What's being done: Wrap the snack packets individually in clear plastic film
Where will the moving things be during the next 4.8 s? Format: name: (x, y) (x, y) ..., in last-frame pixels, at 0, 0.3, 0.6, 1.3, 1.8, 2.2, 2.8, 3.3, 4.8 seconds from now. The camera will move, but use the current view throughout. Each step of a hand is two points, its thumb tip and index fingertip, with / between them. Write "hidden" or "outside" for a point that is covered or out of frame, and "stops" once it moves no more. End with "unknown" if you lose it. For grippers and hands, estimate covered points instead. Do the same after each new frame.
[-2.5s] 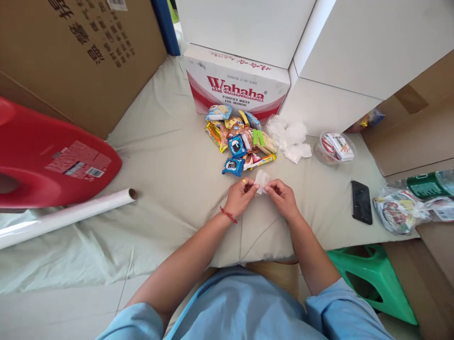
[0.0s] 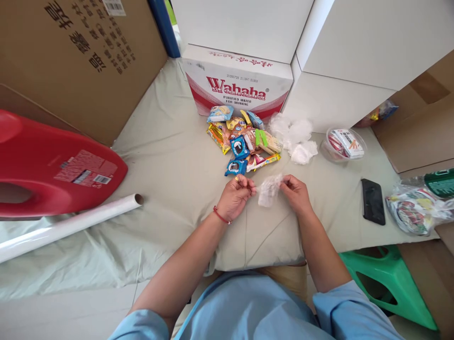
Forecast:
clear plastic film sheet: (269, 190) (281, 190) (265, 187) (271, 185) (270, 198) (266, 220) (257, 244) (257, 233) (260, 250)
left hand: (254, 193)/(244, 186) (250, 188)/(245, 184) (271, 200)/(253, 192) (248, 195)/(243, 183) (254, 186)/(251, 189) (232, 193)/(235, 204) (218, 207)/(238, 234) (203, 216)/(194, 209) (228, 231)/(228, 210)
right hand: (278, 182)/(279, 184) (282, 179)/(284, 184) (273, 184)/(276, 184) (293, 177)/(295, 178) (298, 201)/(298, 202) (297, 229)/(300, 215) (280, 213)/(279, 211) (283, 193)/(286, 192) (277, 153)/(274, 133)

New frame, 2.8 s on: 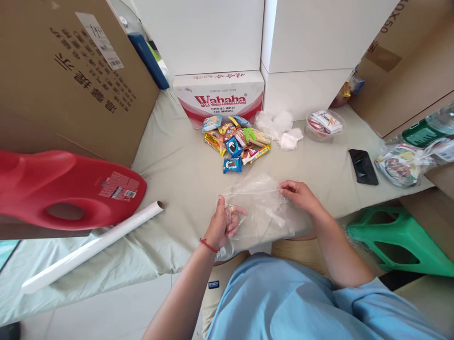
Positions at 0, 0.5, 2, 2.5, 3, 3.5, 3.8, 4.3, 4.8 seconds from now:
clear plastic film sheet: (259, 210) (261, 205) (256, 200) stops
green-edged wafer snack packets: (257, 137) (257, 137) (257, 137) (254, 136) (297, 155) (299, 168) (262, 200) (257, 198) (263, 196)
left hand: (225, 193)/(246, 215) (214, 204)/(206, 200) (239, 216)/(235, 200) (239, 216)/(235, 200) (239, 217)/(236, 200) (239, 216)/(236, 200) (237, 215)/(235, 200) (236, 215)/(236, 199) (236, 214)/(232, 198)
right hand: (278, 191)/(279, 191) (279, 175)/(282, 175) (267, 145)/(260, 128) (257, 147)/(254, 131) (301, 159)/(298, 147) (302, 171)/(297, 162) (265, 197)/(258, 194) (260, 207)/(251, 191) (267, 202)/(258, 188)

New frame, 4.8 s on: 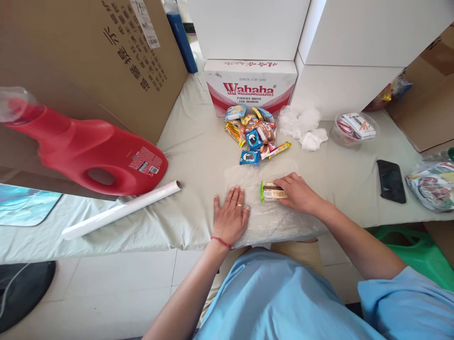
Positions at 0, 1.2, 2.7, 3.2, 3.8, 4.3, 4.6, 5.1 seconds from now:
clear plastic film sheet: (271, 206) (271, 206) (259, 187) (265, 196) (270, 195) (270, 196) (274, 189) (270, 194)
green-edged wafer snack packets: (276, 193) (267, 199) (270, 196) (268, 196) (265, 197) (263, 198) (265, 190) (265, 194)
left hand: (247, 206)/(244, 189) (238, 209)/(240, 193) (263, 203)/(271, 193) (263, 203)/(270, 193) (216, 184)/(222, 182) (243, 199)/(239, 202) (263, 200)/(265, 194) (270, 214)/(265, 192)
right hand: (279, 200)/(271, 185) (276, 207)/(271, 192) (262, 173)/(259, 161) (267, 184)/(265, 186) (262, 203)/(264, 205) (269, 206)/(254, 207) (271, 212)/(261, 214) (289, 179)/(292, 178)

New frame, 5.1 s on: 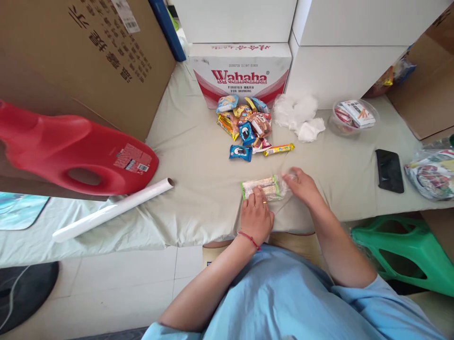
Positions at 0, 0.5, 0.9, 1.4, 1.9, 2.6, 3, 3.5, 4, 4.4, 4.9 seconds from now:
clear plastic film sheet: (265, 189) (260, 189) (253, 188) (254, 188) (252, 184) (253, 194) (280, 186) (355, 106) (353, 105) (345, 103) (347, 102)
green-edged wafer snack packets: (260, 189) (259, 189) (253, 188) (253, 188) (252, 184) (253, 194) (280, 185) (355, 106) (353, 104) (345, 103) (347, 102)
left hand: (266, 209)/(260, 187) (261, 203)/(263, 187) (262, 212)/(264, 195) (238, 226)/(247, 222) (231, 220)/(238, 218) (245, 201)/(242, 193) (263, 196)/(261, 189) (229, 211)/(233, 206) stops
right hand: (285, 173)/(288, 172) (273, 181)/(271, 183) (257, 187)/(252, 188) (242, 204)/(247, 187) (247, 192)/(245, 191) (255, 191)/(252, 187) (285, 183)/(284, 182) (369, 95)/(371, 99) (371, 96)/(377, 98) (347, 109)/(348, 100) (346, 111)/(352, 94)

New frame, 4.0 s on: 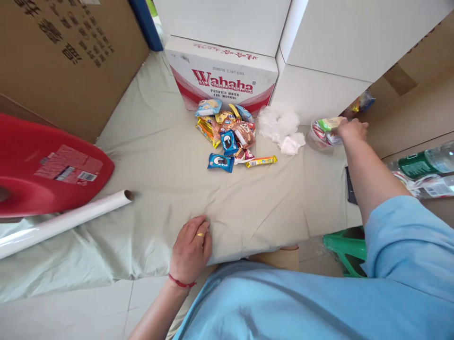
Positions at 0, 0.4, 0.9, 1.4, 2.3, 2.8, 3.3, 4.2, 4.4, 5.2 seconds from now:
clear plastic film sheet: (290, 145) (290, 145) (290, 145) (290, 143) (240, 174) (232, 185) (219, 197) (220, 169) (225, 169) (234, 180)
folded clear plastic film piece: hidden hidden hidden (296, 140) (296, 140) (279, 168) (264, 176) (298, 128) (288, 124) (288, 124)
left hand: (205, 230)/(212, 224) (203, 231)/(212, 224) (204, 233)/(213, 225) (200, 234)/(209, 231) (238, 183)/(238, 177) (229, 182)/(223, 186) (235, 185)/(233, 182) (218, 175)/(217, 173) (223, 176)/(221, 176) (228, 184)/(223, 183)
right hand: (345, 119)/(348, 122) (325, 129)/(326, 120) (325, 131)/(330, 116) (290, 153)/(289, 153) (242, 173)/(247, 178) (280, 174)/(280, 168) (257, 177)/(265, 178) (288, 139)/(299, 136) (264, 150)/(265, 147) (270, 176)/(271, 183)

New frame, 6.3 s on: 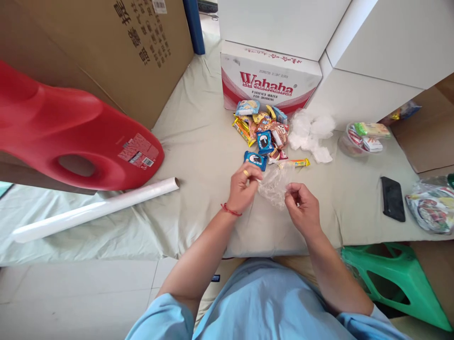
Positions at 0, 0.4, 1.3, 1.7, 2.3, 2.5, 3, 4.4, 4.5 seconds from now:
clear plastic film sheet: (275, 184) (273, 186) (285, 202) (292, 196) (270, 197) (272, 198) (271, 211) (263, 211) (263, 211)
left hand: (264, 177)/(261, 179) (273, 176)/(272, 181) (248, 187)/(243, 187) (257, 194)/(246, 194) (245, 187)/(234, 187) (234, 181)/(223, 182) (210, 179)/(201, 175) (229, 216)/(232, 195) (230, 216)/(232, 195)
right hand: (286, 195)/(285, 191) (280, 199)/(274, 194) (321, 196)/(315, 200) (327, 185)/(330, 177) (306, 206)/(298, 206) (303, 230)/(294, 230) (308, 231)/(298, 225) (300, 192)/(296, 181) (306, 164)/(303, 159)

